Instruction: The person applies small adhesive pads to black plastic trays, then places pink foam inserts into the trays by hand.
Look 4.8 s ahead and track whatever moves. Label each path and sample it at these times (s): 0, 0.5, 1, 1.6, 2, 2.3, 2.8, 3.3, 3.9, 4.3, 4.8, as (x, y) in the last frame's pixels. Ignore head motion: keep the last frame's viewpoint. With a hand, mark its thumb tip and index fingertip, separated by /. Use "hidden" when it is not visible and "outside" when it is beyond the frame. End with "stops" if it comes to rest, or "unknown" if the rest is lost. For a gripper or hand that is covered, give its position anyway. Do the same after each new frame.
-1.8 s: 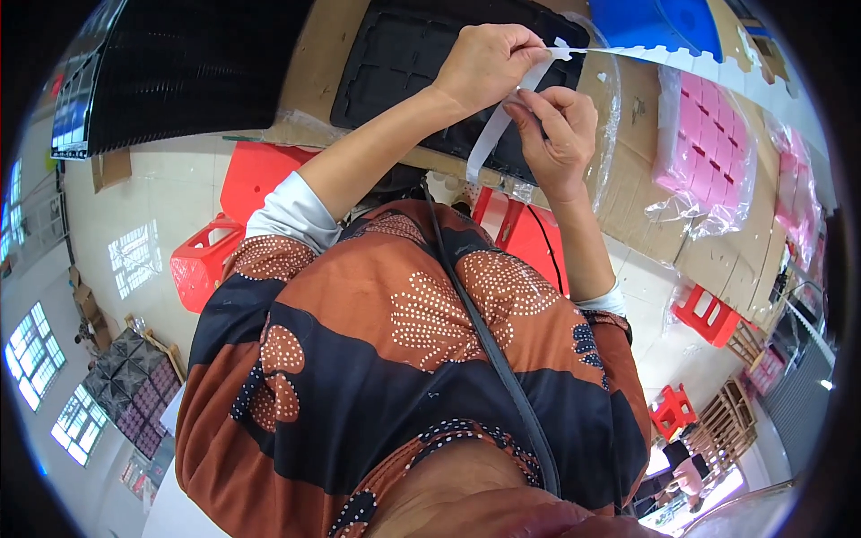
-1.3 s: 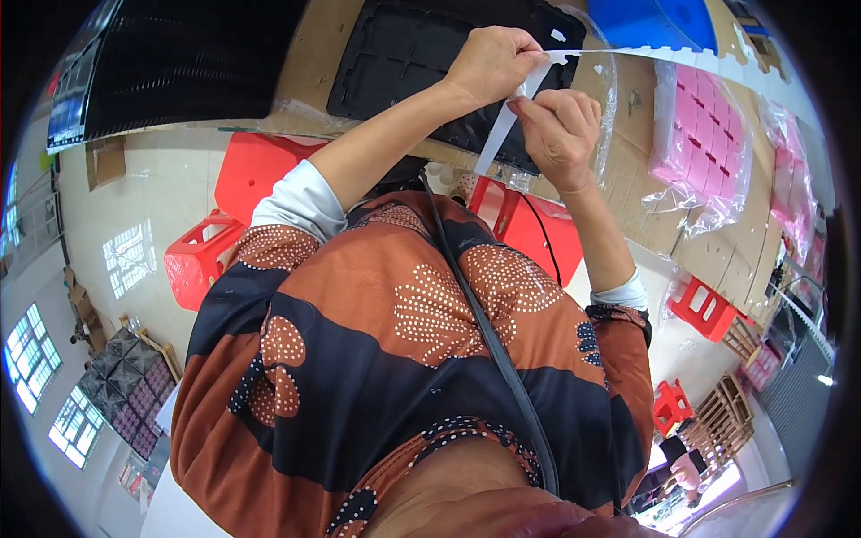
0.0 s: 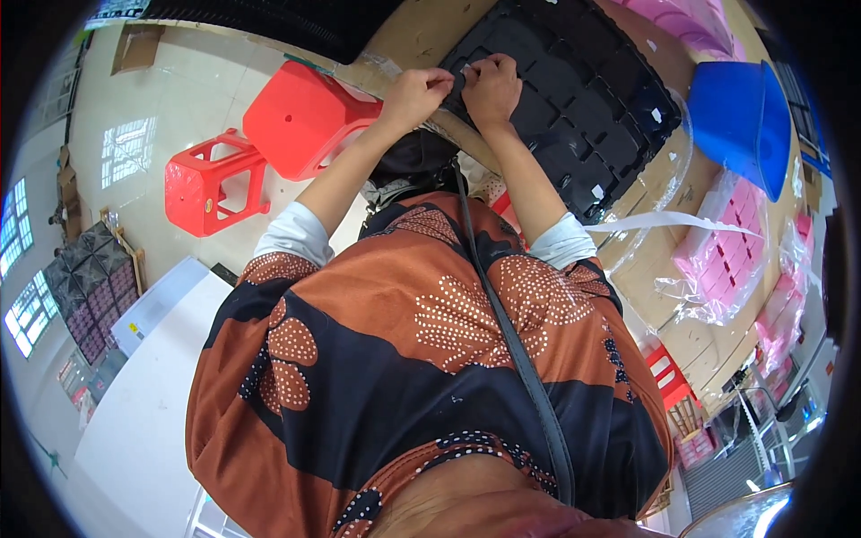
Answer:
small white adhesive pad liner: (465, 70) hidden hidden hidden hidden (442, 60) (445, 59) (446, 58) (515, 89) (600, 149) (557, 132)
left hand: (450, 84)/(451, 81) (464, 69)/(462, 66) (452, 66)/(445, 66) (445, 64)/(440, 63) (443, 60)/(437, 58) (437, 58)/(432, 59) (441, 59)/(436, 54) (439, 59)/(437, 58) (505, 83)/(504, 77) (558, 150)/(555, 148) (522, 129)/(517, 125)
right hand: (467, 73)/(474, 67) (534, 87)/(534, 74) unknown

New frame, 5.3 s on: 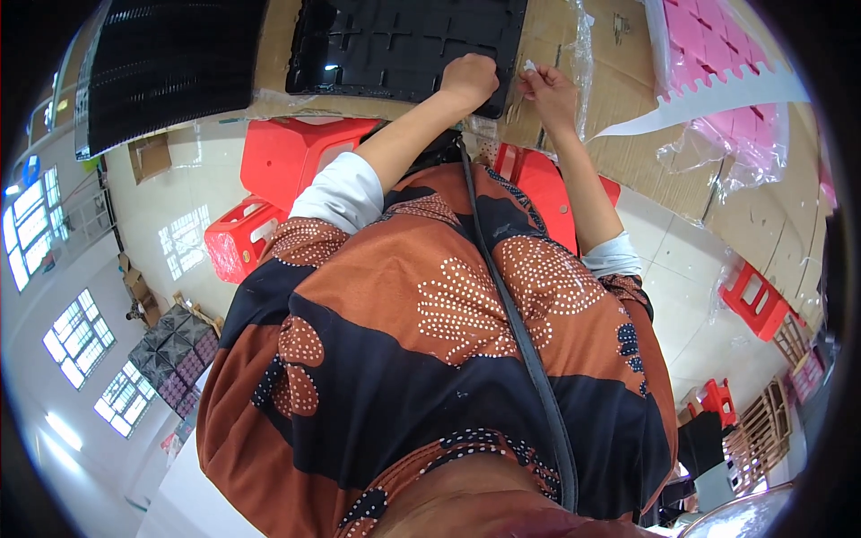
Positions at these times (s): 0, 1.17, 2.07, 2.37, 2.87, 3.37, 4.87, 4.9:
small white adhesive pad liner: (529, 65) (546, 76) (545, 46) (577, 20) hidden hidden hidden hidden
small white adhesive pad liner: hidden (498, 73) (548, 15) outside hidden hidden hidden hidden
left hand: (491, 77)/(486, 75) (491, 71)/(489, 70) (540, 32)/(536, 32) outside unknown
right hand: (529, 70)/(524, 70) (543, 81)/(540, 79) (545, 52)/(536, 50) (579, 22)/(570, 18) unknown

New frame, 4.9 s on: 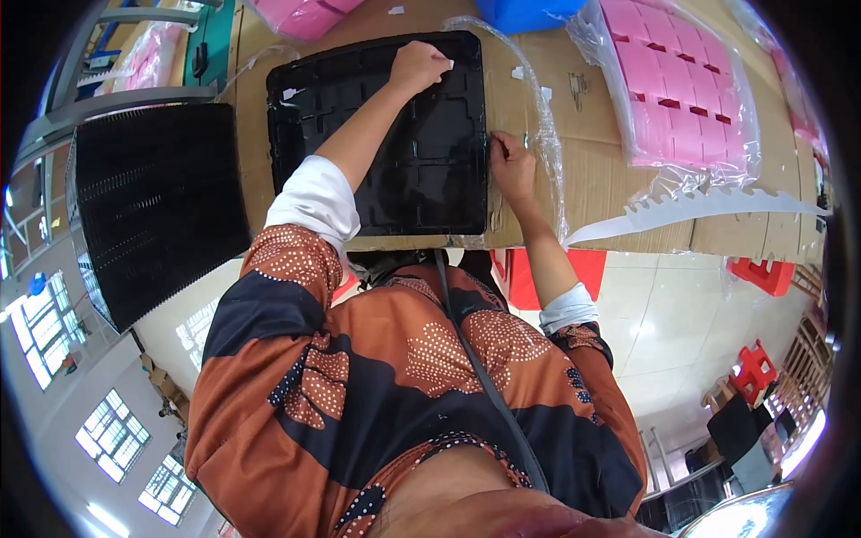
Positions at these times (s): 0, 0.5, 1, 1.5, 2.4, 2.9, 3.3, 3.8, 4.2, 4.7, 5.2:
left hand: (454, 65)/(448, 67) (450, 60)/(444, 58) (430, 59)/(428, 57) outside (301, 90)/(297, 89) (303, 89)/(300, 90) (304, 87)/(300, 89) (296, 89)/(297, 87) (296, 91)/(296, 90) (280, 95)/(280, 95) outside

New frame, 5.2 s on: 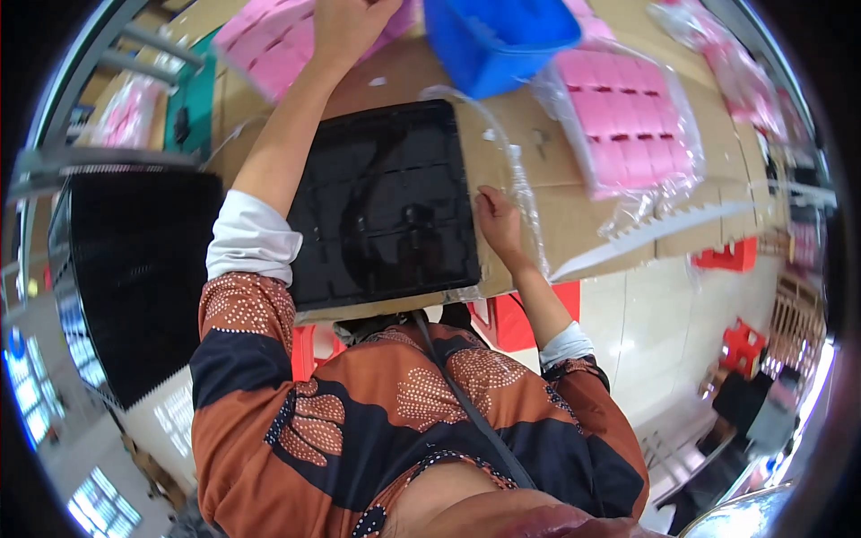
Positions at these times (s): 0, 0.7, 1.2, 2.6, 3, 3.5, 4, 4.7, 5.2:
pink foam insert sheet: (623, 118) (619, 113) (610, 109) (414, 174) (402, 177) (394, 182) (385, 182) (384, 186) (380, 192)
left hand: outside (473, 40)/(474, 33) (516, 106)/(518, 99) (348, 203)/(345, 194) (338, 203)/(334, 194) (458, 163)/(435, 126) unknown
right hand: (485, 196)/(482, 188) (583, 105)/(591, 103) (584, 102)/(587, 104) (492, 185)/(512, 169) (488, 188)/(497, 171) (476, 189)/(484, 171) (463, 191)/(474, 171) (463, 192)/(473, 174) (439, 141)/(448, 119)

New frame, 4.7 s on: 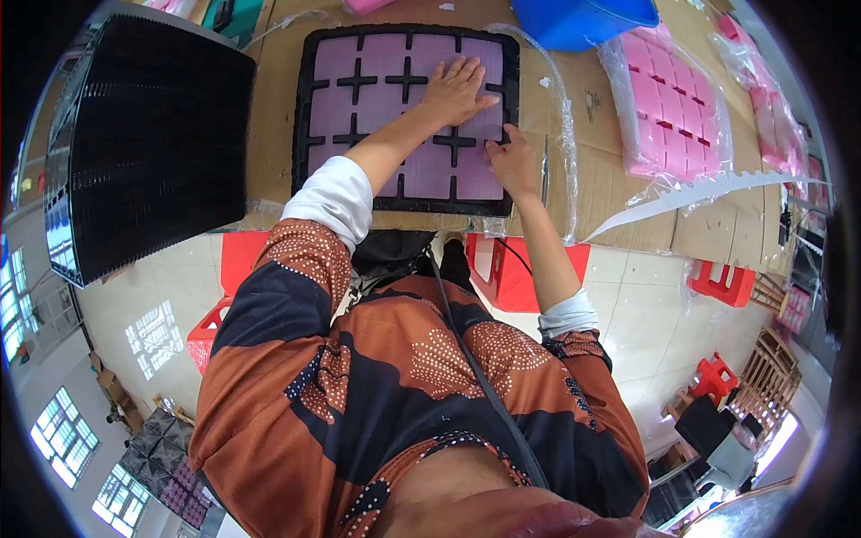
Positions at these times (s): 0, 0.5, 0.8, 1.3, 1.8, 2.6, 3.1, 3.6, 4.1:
left hand: (495, 100)/(480, 65) (401, 92)/(377, 62) unknown
right hand: (490, 145)/(505, 129) (477, 85)/(491, 66) (473, 82)/(491, 66) (478, 64)/(499, 47) (482, 88)/(500, 70) (479, 65)/(498, 47) (483, 140)/(497, 113) (481, 216)/(494, 186) (478, 189)/(497, 159)

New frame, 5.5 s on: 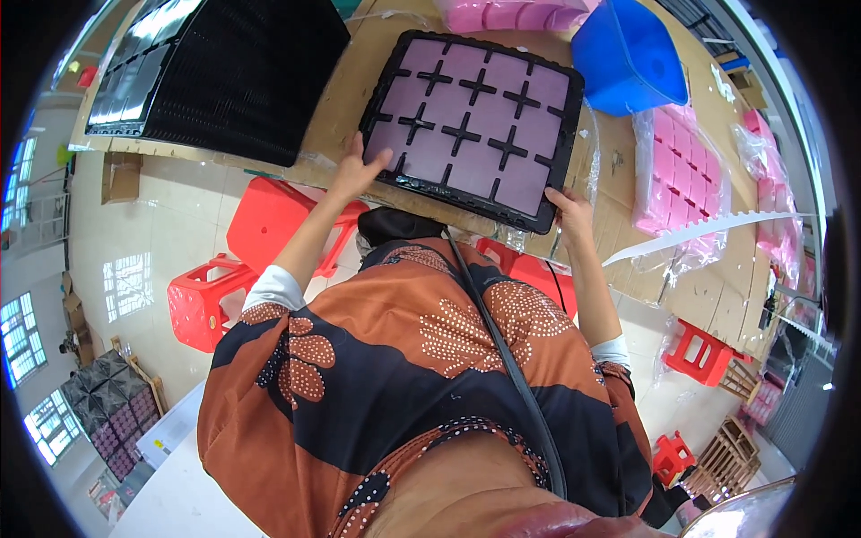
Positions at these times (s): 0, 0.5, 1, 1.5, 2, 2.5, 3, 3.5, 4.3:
black plastic tray: (471, 124) (473, 115) (447, 74) (454, 91) (446, 90) outside outside (151, 41) (178, 19)
pink foam insert sheet: (471, 121) (473, 109) (443, 69) (451, 85) (446, 83) hidden hidden hidden hidden
left hand: (387, 151)/(355, 135) (437, 189)/(452, 155) (418, 158)/(414, 120) (417, 166)/(410, 146) (432, 140)/(425, 124) outside/(287, 14) (98, 59)/(106, 53) (112, 100)/(114, 113) (113, 100)/(116, 105)
right hand: (550, 191)/(551, 194) (561, 157)/(561, 169) (535, 80)/(521, 87) (537, 102)/(531, 117) (532, 169)/(530, 174) (475, 106)/(467, 96) (310, 2)/(310, 3) (186, 19)/(226, 13) (188, 26)/(251, 15)

